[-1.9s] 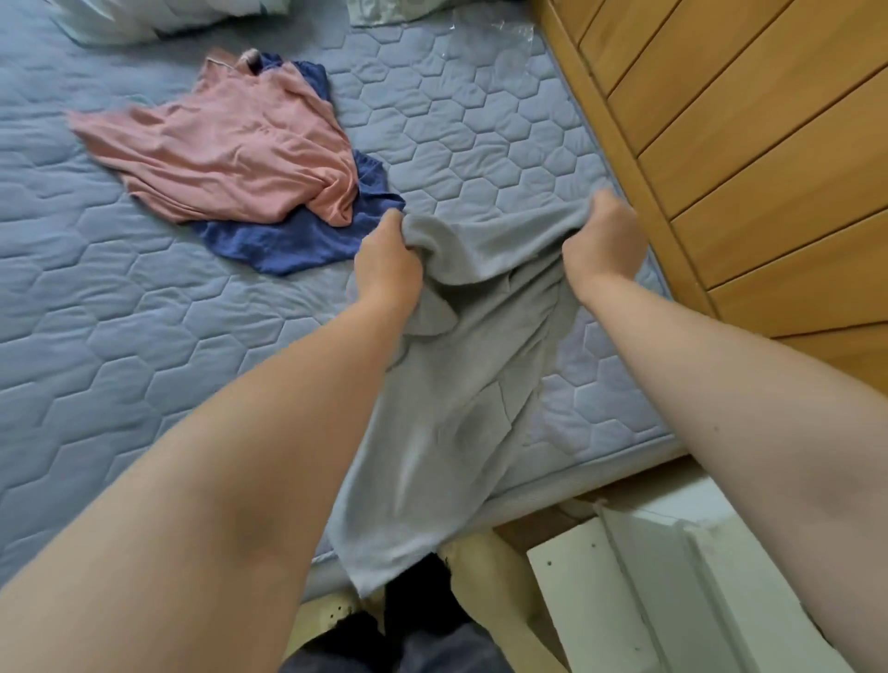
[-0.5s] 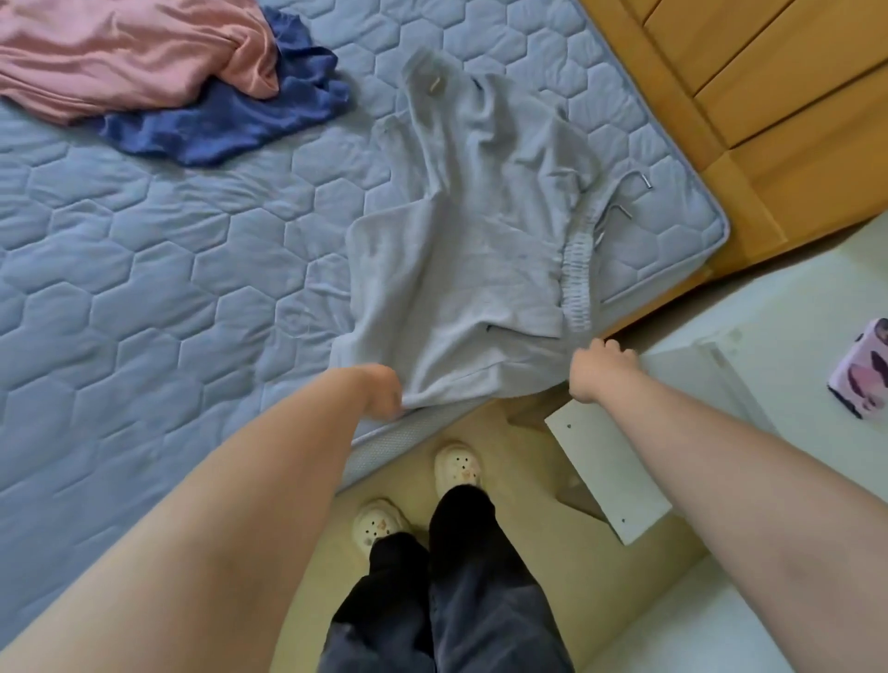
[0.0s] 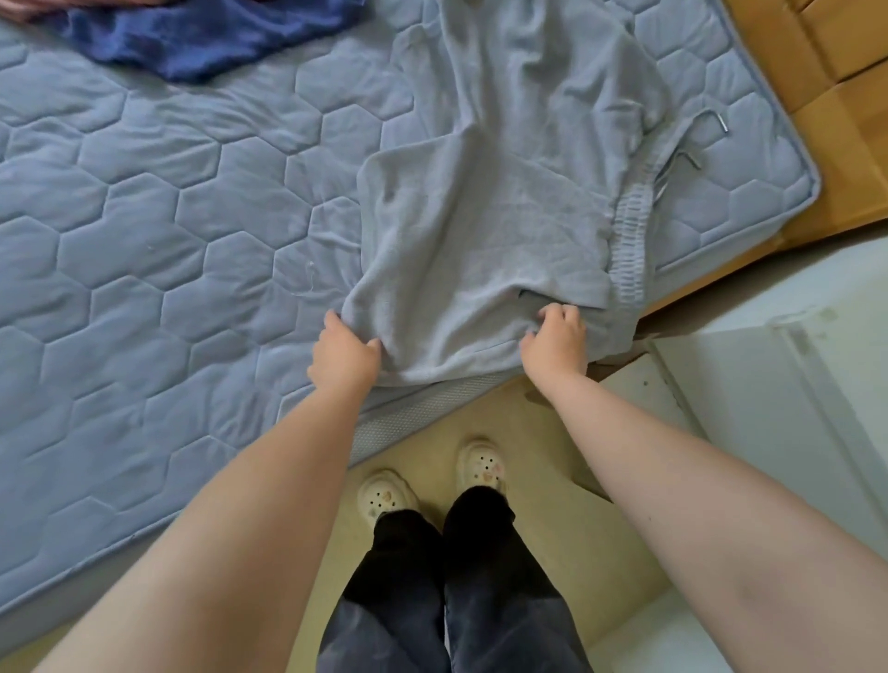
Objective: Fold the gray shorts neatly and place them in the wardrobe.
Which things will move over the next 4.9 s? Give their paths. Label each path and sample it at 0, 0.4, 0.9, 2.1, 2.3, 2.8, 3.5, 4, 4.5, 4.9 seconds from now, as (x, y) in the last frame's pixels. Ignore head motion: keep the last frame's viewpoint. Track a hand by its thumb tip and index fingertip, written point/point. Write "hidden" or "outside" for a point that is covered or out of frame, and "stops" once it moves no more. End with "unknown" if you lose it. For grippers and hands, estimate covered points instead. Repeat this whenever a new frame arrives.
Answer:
gray shorts: (513, 194) (509, 202) (530, 202) (545, 218) (537, 206) (522, 179) (520, 194) (512, 210) (491, 226) (517, 194)
left hand: (374, 340)/(338, 319) (467, 378)/(471, 353) (509, 373)/(521, 369) (494, 390)/(496, 390) (410, 340)/(402, 314) (368, 339)/(365, 345) (396, 290)/(401, 309) (343, 345)/(350, 345) (341, 360)/(348, 355) (362, 267)/(351, 254)
right hand: (534, 325)/(542, 310) (602, 326)/(634, 315) (628, 326)/(625, 311) (627, 364)/(623, 339) (539, 336)/(532, 311) (427, 232)/(420, 219) (413, 212)/(432, 201) (361, 143)/(350, 147) (379, 149)/(381, 149) (404, 180)/(407, 172)

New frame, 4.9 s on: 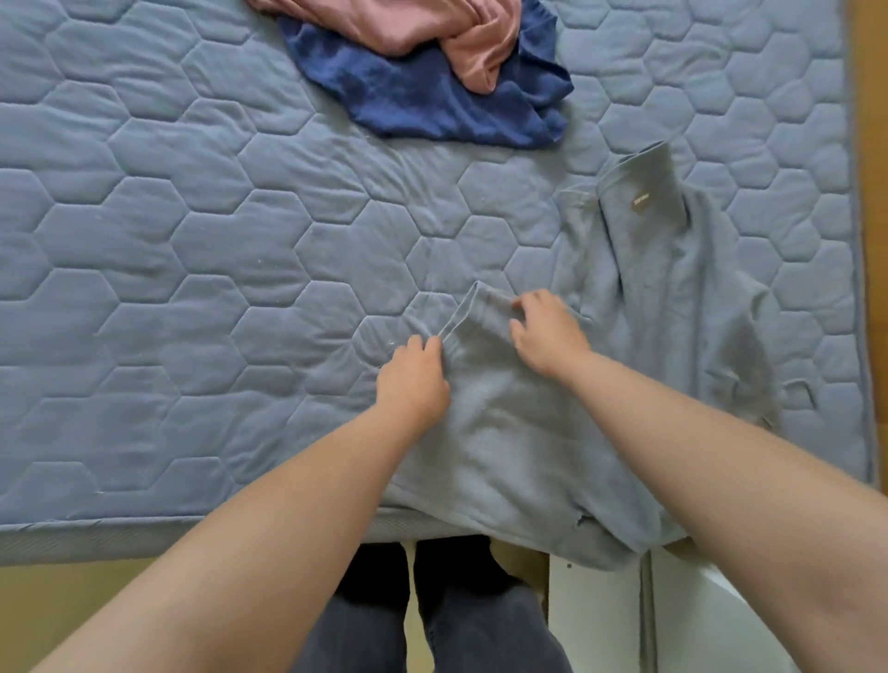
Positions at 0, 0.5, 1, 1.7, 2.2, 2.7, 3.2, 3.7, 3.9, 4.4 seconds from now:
gray shorts: (610, 389) (597, 367) (596, 352) (598, 358) (584, 352) (588, 349) (597, 367) (593, 342) (607, 345) (635, 383)
left hand: (437, 372)/(431, 351) (570, 236)/(571, 202) (495, 239)/(493, 239) (531, 232)/(544, 192) (514, 239)/(500, 233) (509, 246)/(490, 247) (514, 273)/(516, 251) (663, 370)/(678, 338) (679, 378)/(701, 343) (715, 327)/(736, 310)
right hand: (514, 314)/(519, 302) (677, 225)/(698, 196) (700, 181)/(703, 195) (683, 232)/(700, 207) (558, 206)/(535, 194) (553, 196)/(557, 176) (572, 298)/(573, 280) (755, 388)/(763, 369) (761, 373)/(772, 387) (764, 359)/(770, 365)

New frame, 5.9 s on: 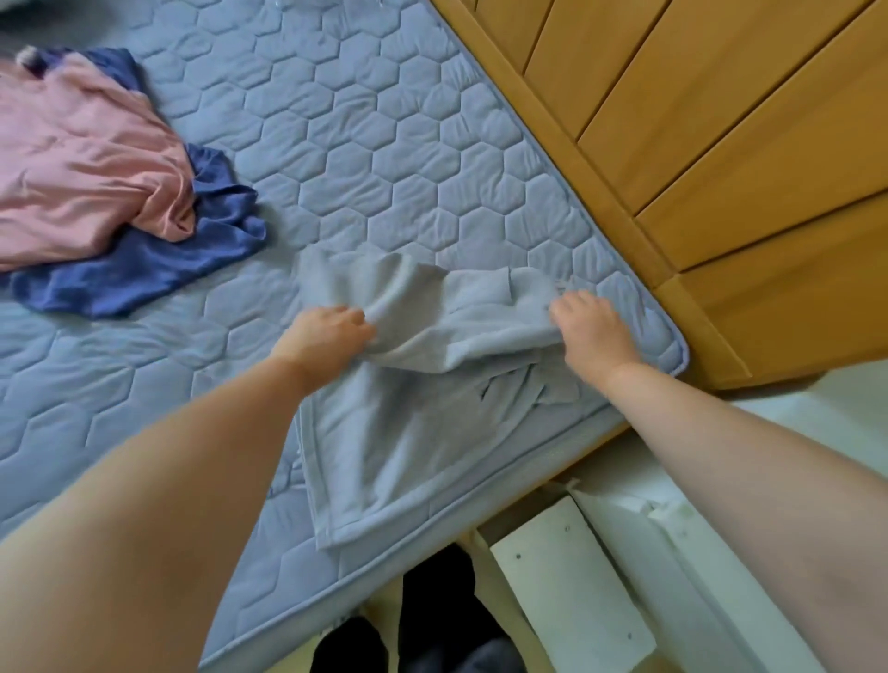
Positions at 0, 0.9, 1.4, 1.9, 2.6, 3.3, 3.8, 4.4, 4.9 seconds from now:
gray shorts: (423, 375) (424, 378) (418, 364) (388, 364) (392, 364) (418, 325) outside hidden hidden
left hand: (322, 358)/(346, 344) (433, 491)/(434, 431) (427, 426)/(423, 358) (487, 364)/(482, 324) (464, 393)/(461, 393) (474, 364)/(467, 311) unknown
right hand: (585, 332)/(561, 322) (549, 372)/(559, 380) (520, 308)/(521, 311) (507, 299)/(505, 306) (524, 345)/(524, 358) (532, 270)/(530, 227) unknown

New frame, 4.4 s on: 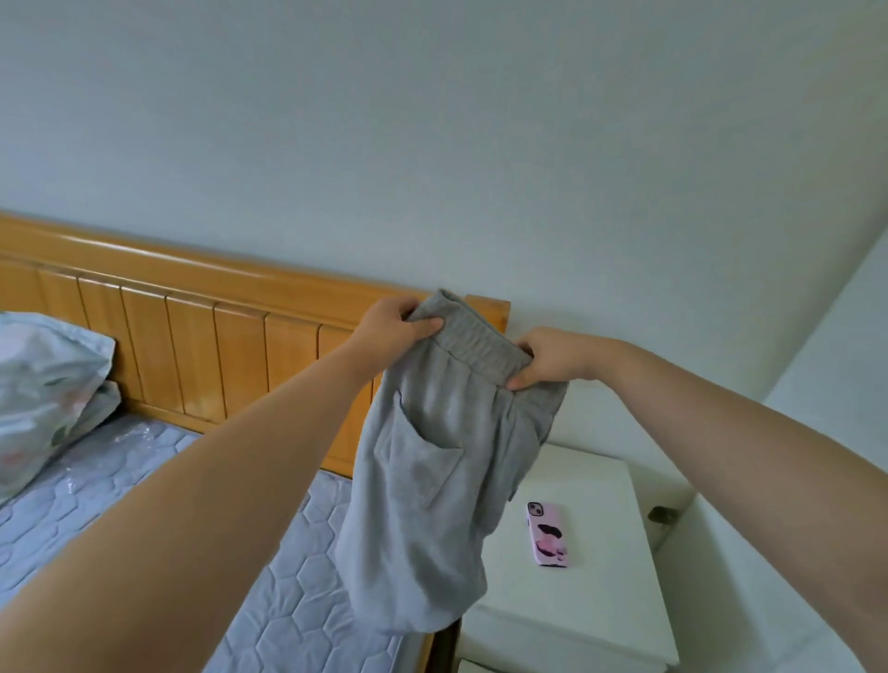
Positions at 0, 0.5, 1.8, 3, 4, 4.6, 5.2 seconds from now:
gray shorts: (444, 465) (487, 440) (321, 401) (326, 649) (330, 646) outside outside
left hand: (442, 323)/(440, 322) (456, 335)/(452, 317) (251, 393)/(264, 389) outside outside outside/(276, 672) outside
right hand: (505, 389)/(500, 375) (544, 360)/(553, 343) (368, 382)/(365, 381) (370, 653)/(377, 624) outside (387, 654)/(387, 645) outside

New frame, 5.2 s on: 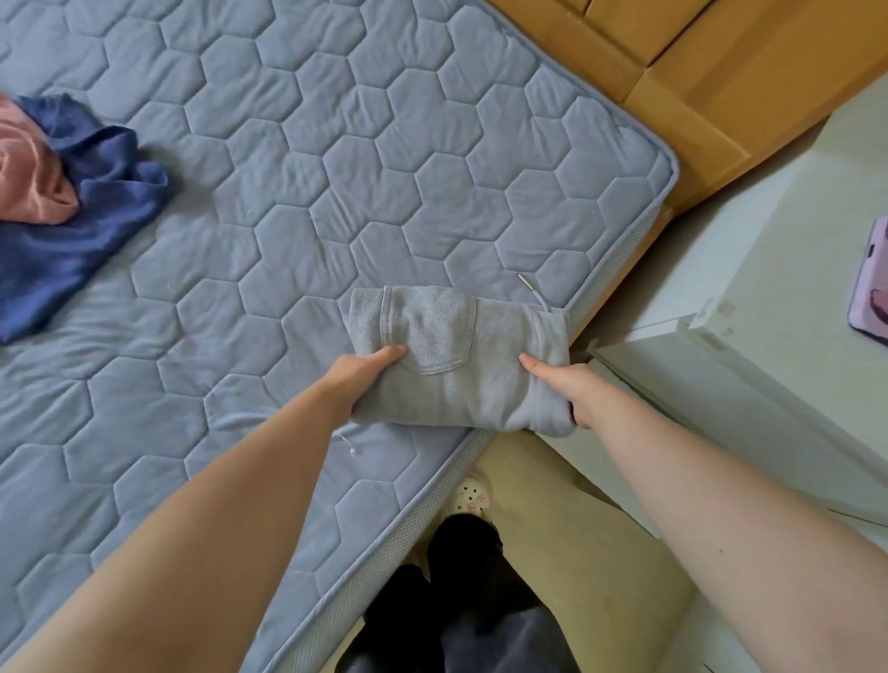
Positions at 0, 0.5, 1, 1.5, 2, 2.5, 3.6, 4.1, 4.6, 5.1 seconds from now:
gray shorts: (461, 361) (547, 332) hidden hidden hidden hidden hidden hidden hidden hidden
left hand: (409, 343)/(392, 362) (494, 295)/(481, 292) unknown
right hand: (511, 354)/(537, 376) (639, 376)/(646, 363) outside unknown

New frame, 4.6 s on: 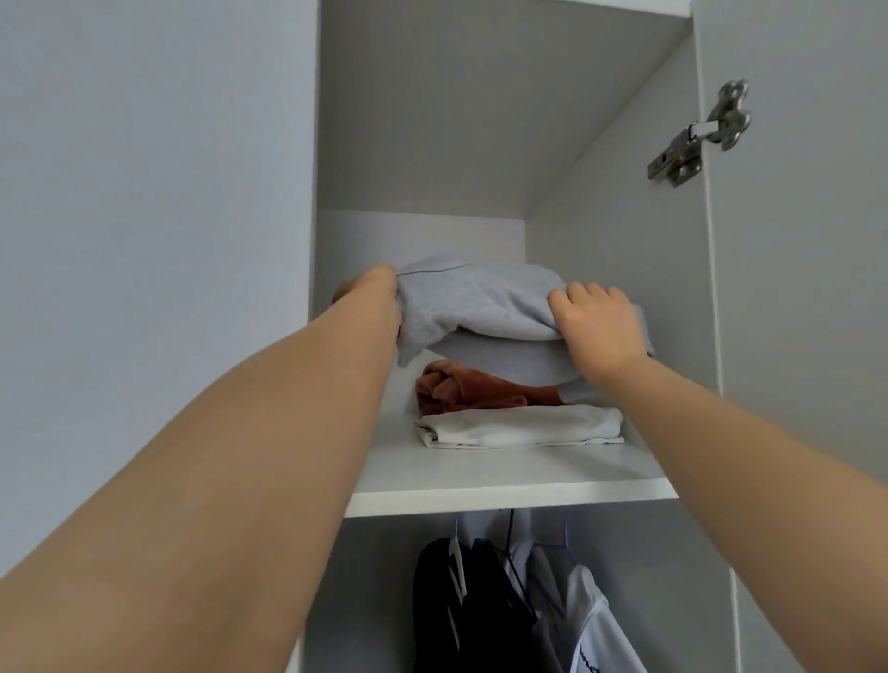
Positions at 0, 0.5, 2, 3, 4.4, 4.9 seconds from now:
gray shorts: (499, 319) (491, 402) (528, 393) (500, 410) (619, 468) hidden
left hand: (385, 273)/(381, 279) (448, 390)/(447, 407) (502, 421)/(518, 383) (466, 394)/(459, 380) outside unknown
right hand: (596, 356)/(576, 330) (576, 413)/(554, 379) (603, 380)/(591, 370) (518, 387)/(524, 385) (183, 548)/(216, 437) unknown

